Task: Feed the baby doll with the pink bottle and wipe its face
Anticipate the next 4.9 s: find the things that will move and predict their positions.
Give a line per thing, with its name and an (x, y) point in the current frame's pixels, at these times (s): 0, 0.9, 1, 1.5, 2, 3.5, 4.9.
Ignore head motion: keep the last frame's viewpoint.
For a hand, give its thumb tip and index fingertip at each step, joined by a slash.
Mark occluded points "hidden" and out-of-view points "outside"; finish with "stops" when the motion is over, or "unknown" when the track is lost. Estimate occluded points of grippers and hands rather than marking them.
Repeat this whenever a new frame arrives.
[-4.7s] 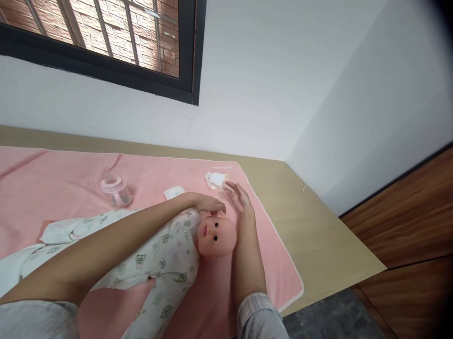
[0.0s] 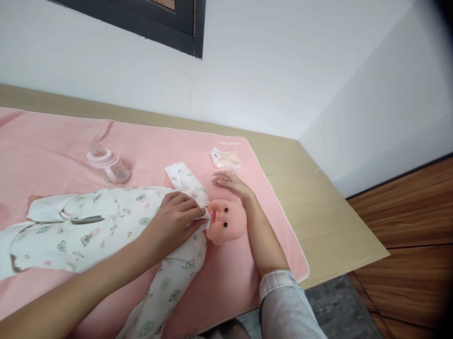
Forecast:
left hand: (204, 216)/(203, 220) (199, 209)/(209, 210) (198, 209)/(209, 209) (197, 215)/(213, 217) (196, 214)/(212, 215) (193, 216)/(203, 219) (194, 215)/(209, 219)

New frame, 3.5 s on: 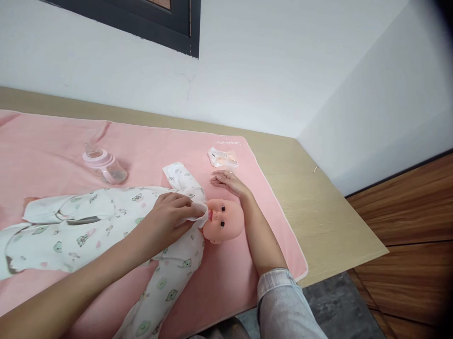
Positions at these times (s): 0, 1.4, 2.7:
white wipe: (200, 214) (205, 215) (172, 193)
left hand: (189, 216)/(199, 219) (190, 215)/(206, 219) (160, 197)/(178, 199)
right hand: (217, 176)/(214, 174) (217, 176)/(214, 174) (180, 213)/(168, 217)

